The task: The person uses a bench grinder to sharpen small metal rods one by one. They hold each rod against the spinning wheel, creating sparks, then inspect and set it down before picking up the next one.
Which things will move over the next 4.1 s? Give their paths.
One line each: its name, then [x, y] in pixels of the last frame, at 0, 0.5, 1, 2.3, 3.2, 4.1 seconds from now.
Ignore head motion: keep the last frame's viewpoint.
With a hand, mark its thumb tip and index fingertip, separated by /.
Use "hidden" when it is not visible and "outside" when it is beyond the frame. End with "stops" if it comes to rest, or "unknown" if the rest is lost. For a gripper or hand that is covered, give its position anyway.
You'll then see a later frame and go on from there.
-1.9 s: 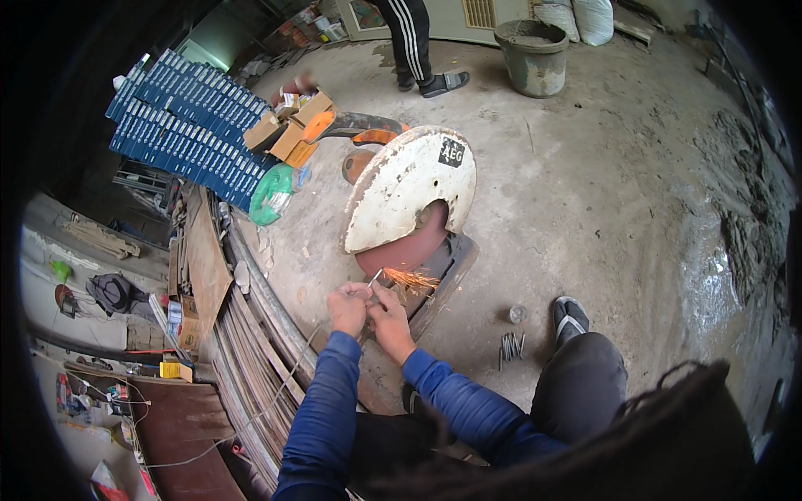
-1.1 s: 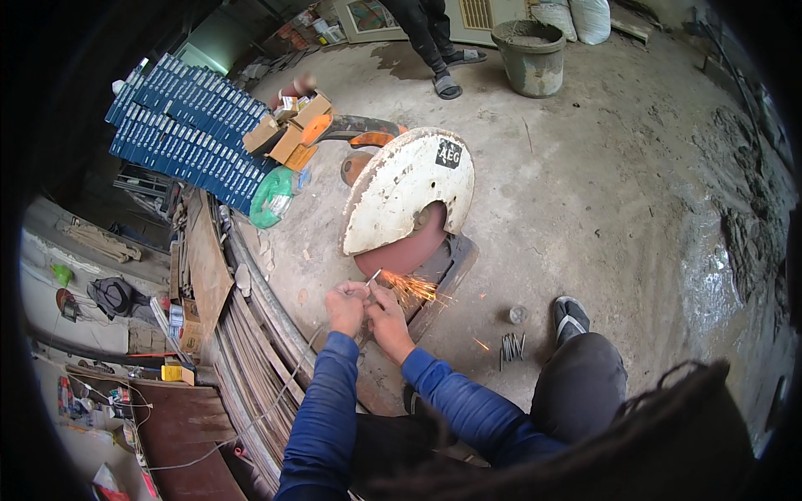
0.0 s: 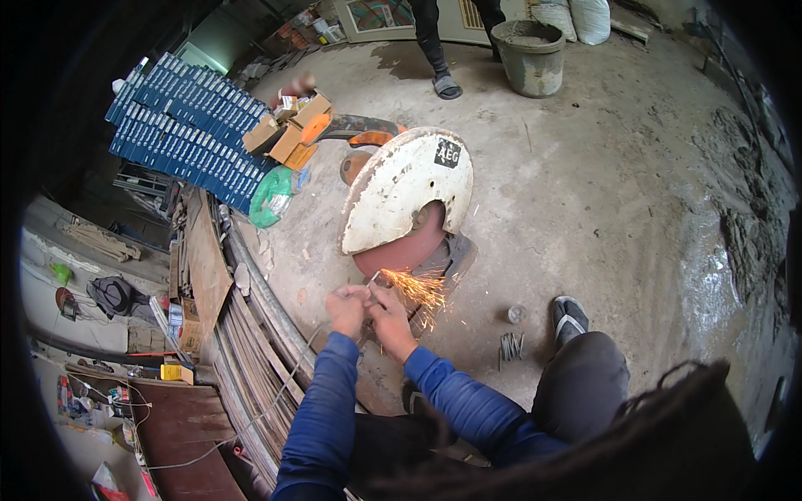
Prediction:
small metal rod: [372, 281] [385, 279] [383, 278] [374, 278] [374, 277] [388, 286]
left hand: [366, 290]/[367, 291] [375, 289]/[382, 293] [375, 290]/[381, 296] [365, 286]/[367, 296] [365, 287]/[371, 290] [380, 296]/[383, 295]
right hand: [369, 306]/[370, 284] [377, 316]/[389, 289] [378, 313]/[388, 287] [369, 307]/[373, 287] [367, 305]/[370, 284] [382, 324]/[390, 293]

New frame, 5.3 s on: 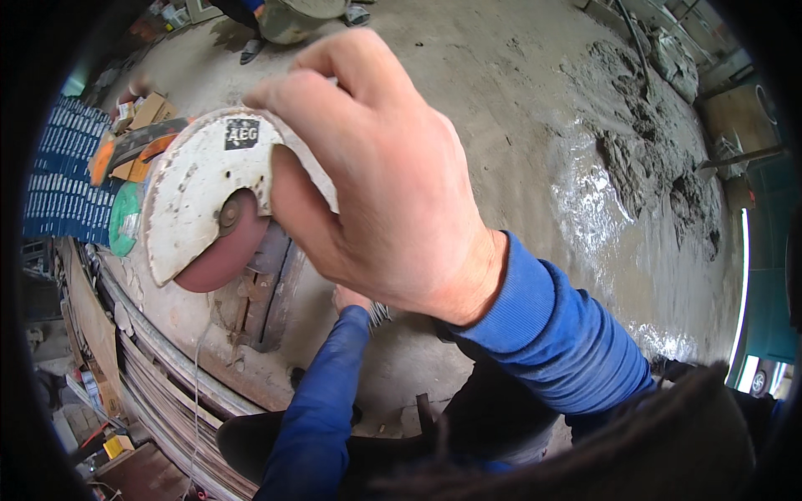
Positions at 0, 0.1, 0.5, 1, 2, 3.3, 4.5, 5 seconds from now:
left hand: [363, 281]/[357, 282] [361, 286]/[356, 287] [353, 305]/[348, 308] [244, 280]/[240, 281] [148, 172]/[144, 130] [379, 317]/[371, 317] [379, 312]/[366, 313] [387, 311]/[369, 312]
right hand: [291, 179]/[281, 124] [287, 163]/[292, 117] [269, 151]/[269, 137] [216, 160]/[179, 124] [244, 151]/[226, 126] [315, 161]/[313, 137] [320, 191]/[328, 161] [309, 200]/[320, 167]

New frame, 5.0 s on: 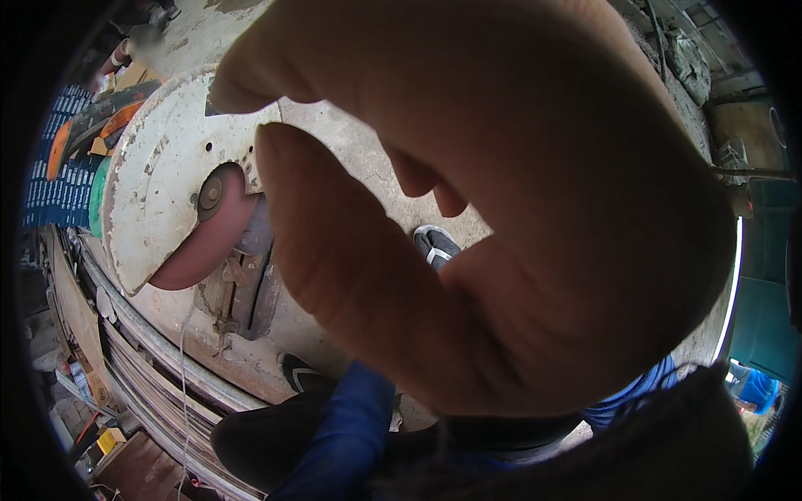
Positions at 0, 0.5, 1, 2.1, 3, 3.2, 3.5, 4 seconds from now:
bunch of small metal rods: hidden hidden hidden hidden [257, 415] [251, 413] [257, 371] [263, 367]
left hand: [386, 294]/[366, 294] [388, 294]/[368, 290] [385, 297]/[375, 297] [370, 288]/[367, 282] [293, 373]/[307, 365] [287, 378]/[300, 373] [294, 350]/[301, 350] [286, 325]/[296, 327]
right hand: [348, 205]/[374, 152] [305, 231]/[337, 178] [286, 246]/[316, 185] [276, 249]/[307, 205] [391, 268]/[392, 253] [394, 326]/[398, 319] [402, 336]/[405, 332] [376, 302]/[389, 298]

